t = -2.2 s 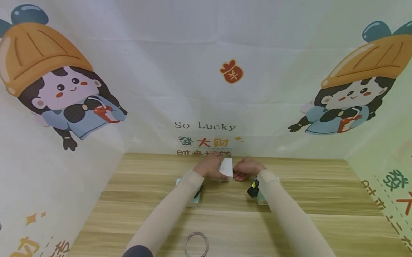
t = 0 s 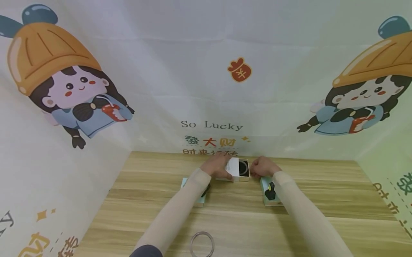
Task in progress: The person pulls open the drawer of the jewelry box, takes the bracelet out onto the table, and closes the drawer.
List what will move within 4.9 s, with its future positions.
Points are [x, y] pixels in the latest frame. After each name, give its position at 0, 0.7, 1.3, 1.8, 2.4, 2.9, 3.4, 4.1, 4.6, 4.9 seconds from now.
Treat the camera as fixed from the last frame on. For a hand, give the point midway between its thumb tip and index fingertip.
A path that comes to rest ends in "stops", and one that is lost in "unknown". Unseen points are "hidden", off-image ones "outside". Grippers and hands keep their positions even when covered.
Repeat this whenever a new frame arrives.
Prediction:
right hand: [243, 168] [248, 169] [252, 168] [253, 168] [252, 167] [244, 159] [234, 164] stops

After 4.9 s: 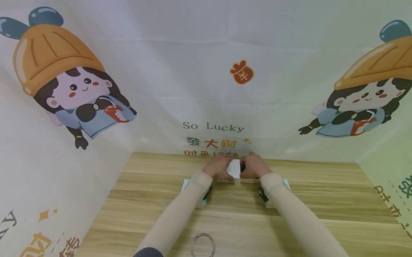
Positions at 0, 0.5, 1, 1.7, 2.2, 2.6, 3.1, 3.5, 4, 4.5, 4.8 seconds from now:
translucent bangle bracelet: hidden hidden [248, 166] [244, 183] [239, 217] [238, 241] [237, 248] stops
right hand: [234, 168] [234, 168] [237, 165] [233, 180] [228, 208] [227, 232] [223, 248] [222, 248] [225, 239] [233, 213] [235, 195]

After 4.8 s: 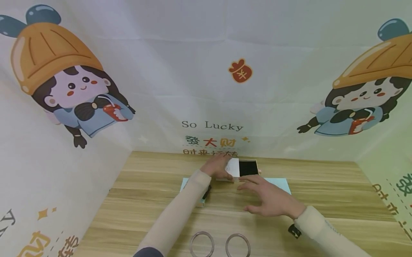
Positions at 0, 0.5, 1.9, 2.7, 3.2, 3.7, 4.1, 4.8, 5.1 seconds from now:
right hand: [234, 194] [240, 165] [253, 166] [251, 168] [251, 168] [251, 168] [248, 168] [240, 169] [236, 168]

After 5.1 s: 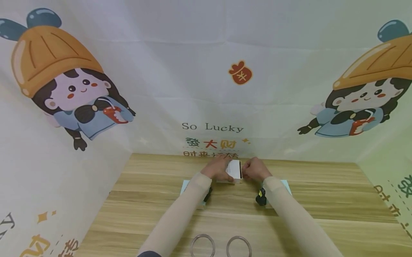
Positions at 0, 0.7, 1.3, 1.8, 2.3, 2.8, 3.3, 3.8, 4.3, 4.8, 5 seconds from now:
left hand: [227, 166] [227, 166] [222, 163] [219, 170] [218, 171] [215, 166] [216, 160] [215, 160] [216, 158] [236, 158] [247, 167]
right hand: [237, 170] [234, 168] [233, 161] [231, 164] [234, 165] [240, 169] [238, 174] [237, 174] [237, 170] [251, 171] [261, 173]

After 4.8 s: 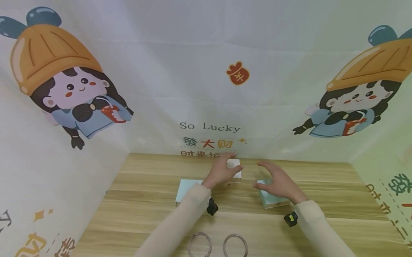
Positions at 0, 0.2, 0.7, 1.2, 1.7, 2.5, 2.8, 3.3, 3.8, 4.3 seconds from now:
left hand: [233, 158] [243, 166] [252, 178] [253, 180] [254, 181] [250, 190] [250, 195] [253, 196] [253, 190] [264, 192]
right hand: [248, 170] [257, 172] [272, 183] [271, 189] [273, 190] [272, 187] [269, 184] [266, 181] [269, 180] [272, 188]

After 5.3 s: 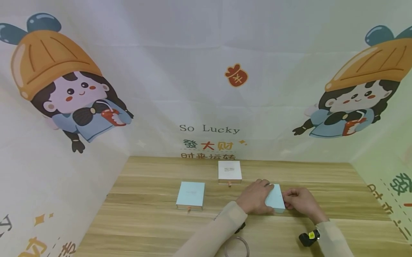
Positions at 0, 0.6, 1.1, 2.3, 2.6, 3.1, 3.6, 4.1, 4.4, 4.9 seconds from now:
right hand: [273, 192] [275, 193] [281, 194] [288, 194] [290, 193] [294, 193] [295, 193] [295, 192] [293, 190] [282, 190]

